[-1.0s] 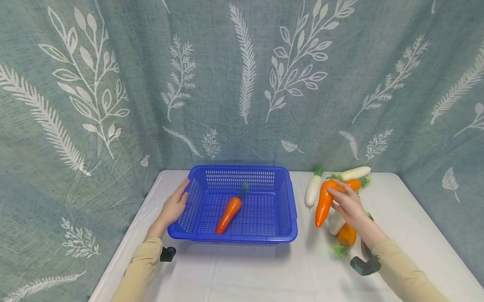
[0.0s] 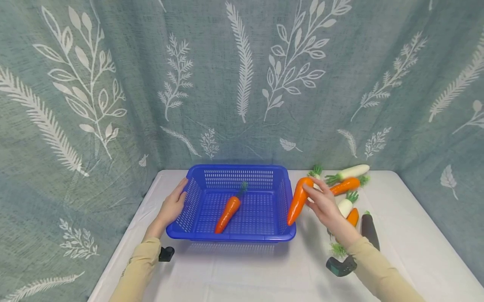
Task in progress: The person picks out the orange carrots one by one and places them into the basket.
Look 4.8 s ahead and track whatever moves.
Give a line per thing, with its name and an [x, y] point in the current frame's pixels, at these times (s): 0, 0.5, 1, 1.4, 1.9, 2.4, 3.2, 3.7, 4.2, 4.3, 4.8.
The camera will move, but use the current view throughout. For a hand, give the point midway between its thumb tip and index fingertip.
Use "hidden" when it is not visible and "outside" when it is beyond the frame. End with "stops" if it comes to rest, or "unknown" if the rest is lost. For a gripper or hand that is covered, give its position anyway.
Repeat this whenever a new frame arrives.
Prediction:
orange carrot with green top: [299, 199] [285, 198] [274, 199] [265, 202] [257, 204] [248, 208] [240, 213] [239, 215] [240, 214] [240, 214] [236, 214]
right hand: [296, 180] [284, 179] [272, 181] [263, 184] [254, 186] [245, 190] [235, 196] [235, 199] stops

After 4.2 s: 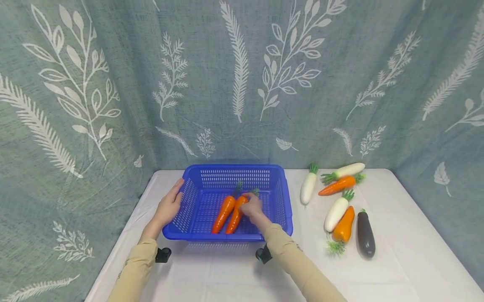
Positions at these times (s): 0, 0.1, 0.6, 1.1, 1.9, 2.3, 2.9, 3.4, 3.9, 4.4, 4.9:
orange carrot with green top: [237, 214] [237, 214] [233, 214] [227, 213] stops
orange carrot with green top: [224, 213] [224, 213] [220, 213] [214, 213] stops
right hand: [232, 201] [232, 201] [230, 201] [223, 201] [224, 201] [223, 201] [223, 199] [224, 196] [230, 195] [236, 197] [247, 194]

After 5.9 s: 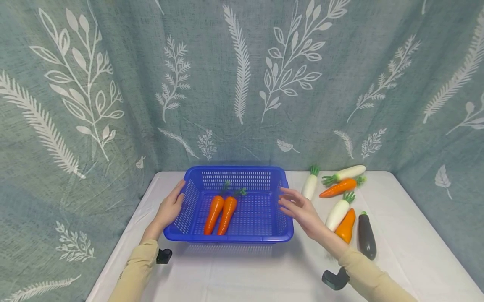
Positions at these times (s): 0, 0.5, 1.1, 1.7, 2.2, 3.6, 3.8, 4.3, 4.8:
right hand: [272, 194] [292, 190] [322, 194] [337, 205] [335, 211] [332, 213] stops

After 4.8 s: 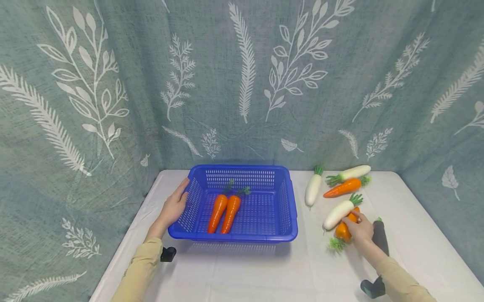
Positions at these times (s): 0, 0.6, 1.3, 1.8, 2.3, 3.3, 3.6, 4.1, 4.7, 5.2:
thick orange carrot with leafy top: [347, 226] [347, 225] [349, 223] [351, 221] [349, 219] [344, 213] [343, 211] [337, 209] [326, 204] [318, 202]
right hand: [336, 213] [337, 213] [340, 211] [342, 208] [341, 205] [337, 198] [335, 196] [328, 193] [318, 190] [311, 188]

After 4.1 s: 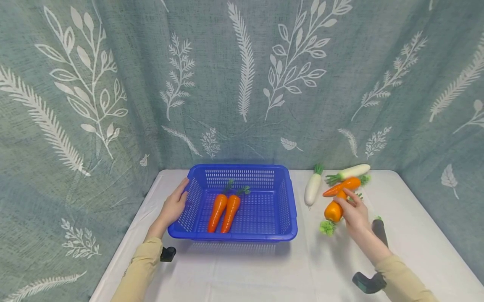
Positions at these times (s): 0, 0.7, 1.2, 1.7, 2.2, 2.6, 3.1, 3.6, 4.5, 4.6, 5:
thick orange carrot with leafy top: [337, 207] [326, 203] [318, 201] [307, 199] [293, 198] [285, 197] [276, 197] [265, 197] [253, 199] [252, 200] [245, 202]
right hand: [328, 192] [318, 188] [310, 187] [299, 185] [287, 185] [277, 184] [268, 183] [258, 183] [245, 186] [243, 186] [236, 190]

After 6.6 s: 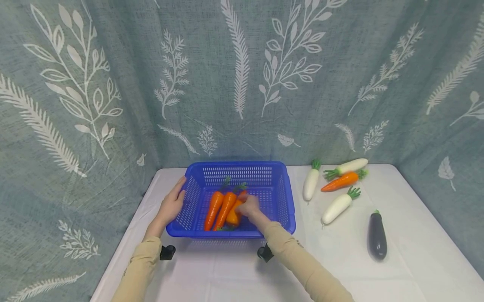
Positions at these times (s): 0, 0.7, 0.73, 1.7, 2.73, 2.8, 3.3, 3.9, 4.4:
right hand: [229, 204] [227, 205] [227, 205] [231, 201] [234, 191] [235, 190] [246, 186] [260, 183] [279, 178]

